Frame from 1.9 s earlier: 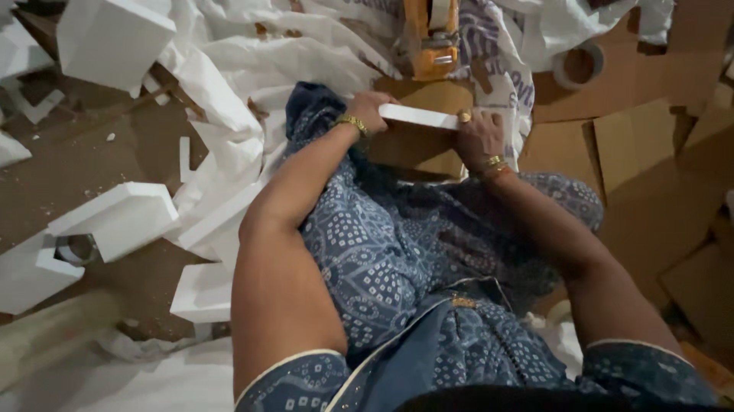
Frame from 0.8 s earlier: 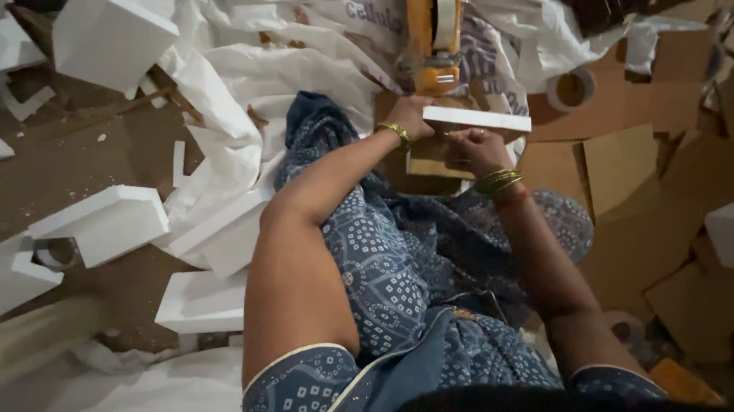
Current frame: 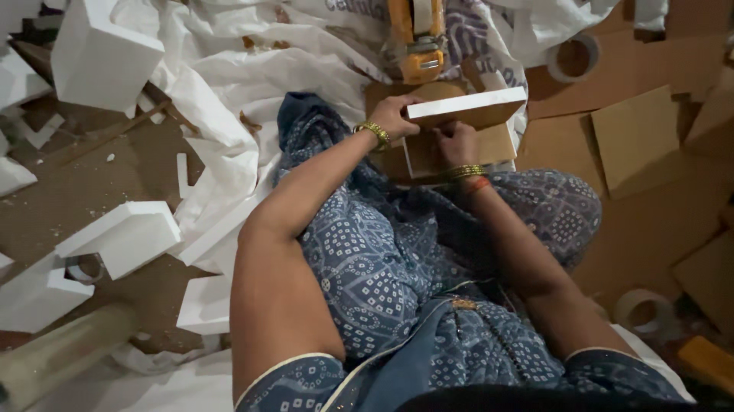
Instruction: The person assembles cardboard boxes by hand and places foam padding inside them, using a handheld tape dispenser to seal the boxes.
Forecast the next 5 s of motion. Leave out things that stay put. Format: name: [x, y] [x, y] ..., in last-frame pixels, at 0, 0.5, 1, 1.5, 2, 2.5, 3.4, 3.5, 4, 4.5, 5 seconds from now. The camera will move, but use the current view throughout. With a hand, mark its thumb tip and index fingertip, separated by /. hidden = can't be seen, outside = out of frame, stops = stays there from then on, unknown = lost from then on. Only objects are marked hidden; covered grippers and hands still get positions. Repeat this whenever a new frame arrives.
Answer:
white foam corner piece with cardboard lining: [464, 126] [457, 125] [456, 137] [442, 130] [437, 145] [439, 151] [438, 153] [438, 156] [411, 129] hidden hidden
left hand: [417, 129]/[422, 103] [429, 133]/[420, 105] [430, 125]/[428, 111] [416, 118]/[413, 101] [419, 133]/[418, 122] [424, 141]/[421, 125] [408, 129]/[416, 117] [405, 129]/[410, 118] [332, 99]/[335, 85] [193, 106]/[197, 81] [180, 67]/[177, 51]
right hand: [435, 130]/[439, 130] [439, 138]/[448, 138] [425, 79]/[425, 78] [422, 71]/[419, 68] [419, 93]/[425, 89] [420, 77]/[417, 79] [424, 111]/[431, 105] [433, 110]/[439, 101] [449, 138]/[457, 119] [440, 149]/[432, 131] [509, 188]/[506, 163]

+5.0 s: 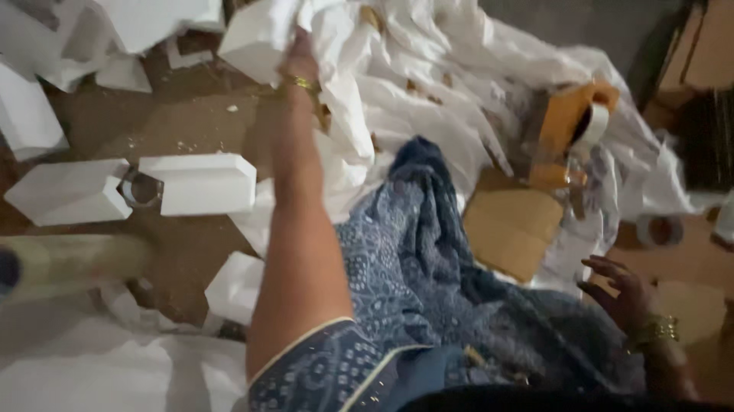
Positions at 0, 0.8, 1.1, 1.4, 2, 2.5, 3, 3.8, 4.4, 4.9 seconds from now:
white foam corner piece: [259, 41] outside outside [732, 222] [559, 217] [567, 214] [577, 212] [559, 212] [576, 204] [580, 194]
brown cardboard sheet: [694, 315] [694, 315] [694, 315] [694, 315] [694, 315] [694, 315] [694, 315] [678, 240] [507, 218] [524, 215]
left hand: [310, 61]/[312, 47] [515, 169]/[538, 140] [463, 192]/[489, 155] [469, 169]/[481, 148] [482, 146]/[485, 134] [507, 180]/[521, 163] [507, 180]/[519, 164] [499, 181]/[514, 167] [507, 203]/[515, 173] [511, 173]/[516, 167]
right hand: [583, 282]/[589, 257] [700, 228]/outside [701, 230]/outside [691, 237]/[731, 235] [545, 212]/[547, 189] [546, 183]/[556, 169] unknown

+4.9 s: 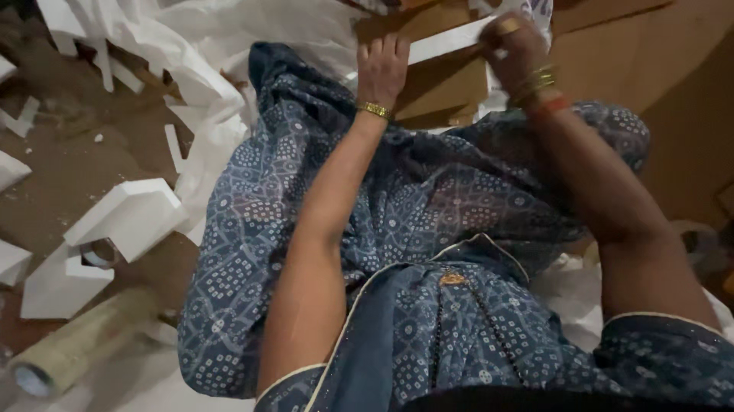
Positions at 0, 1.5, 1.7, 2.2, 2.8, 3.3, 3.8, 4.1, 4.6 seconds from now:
white foam corner piece: [445, 45] [418, 42] [418, 47] [414, 36] [417, 40] stops
brown cardboard sheet: [442, 89] [430, 88] [428, 89] [424, 76] [420, 80] [431, 78] stops
left hand: [400, 52]/[402, 42] [399, 54]/[409, 27] [402, 51]/[411, 31] [403, 55]/[409, 32] [398, 55]/[414, 24] [398, 49]/[417, 25] [396, 35]/[405, 25] [406, 43]/[414, 23] [410, 38]/[416, 26]
right hand: [476, 52]/[480, 46] [460, 42]/[457, 40] outside outside [446, 66]/[445, 73] [455, 51]/[455, 47] outside outside [433, 16]/outside

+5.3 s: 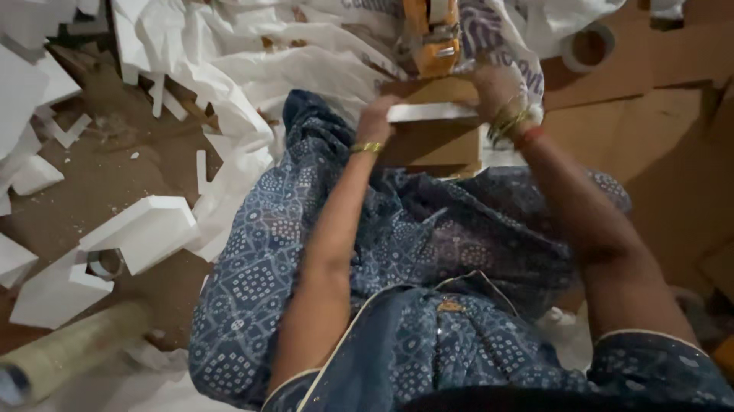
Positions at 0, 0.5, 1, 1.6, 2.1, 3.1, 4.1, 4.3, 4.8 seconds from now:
white foam corner piece: [434, 112] [461, 99] [480, 98] [486, 98] [472, 111] [474, 119] [474, 131] [474, 136] [480, 124]
brown cardboard sheet: [434, 143] [460, 133] [475, 122] [481, 123] [466, 144] [469, 152] [467, 159] [467, 164] [464, 154]
left hand: [395, 118]/[403, 103] [435, 111]/[429, 84] [430, 111]/[436, 87] [445, 122]/[439, 92] [446, 122]/[440, 103] [448, 132]/[447, 112] [441, 139]/[442, 121] [439, 139]/[440, 123] [436, 139]/[440, 116]
right hand: [458, 93]/[461, 71] [450, 32]/[449, 36] [448, 132]/[447, 137] [459, 124]/[464, 120] [444, 79]/[453, 80] [444, 69]/[444, 74] [443, 70]/[441, 71] [442, 70]/[439, 73] [440, 58]/[438, 66]

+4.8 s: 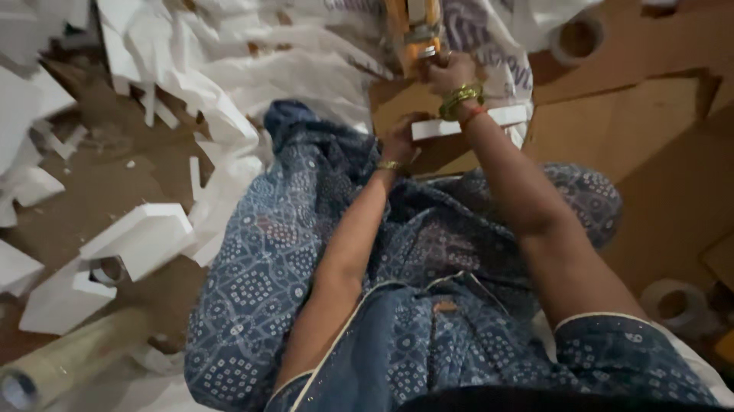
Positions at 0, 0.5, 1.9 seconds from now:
white foam corner piece: [464, 122] [446, 120] [464, 136]
left hand: [421, 137]/[425, 115] [406, 124]/[415, 105] [417, 146]/[424, 124]
right hand: [422, 57]/[422, 64] [414, 55]/[419, 48] [426, 58]/[424, 64]

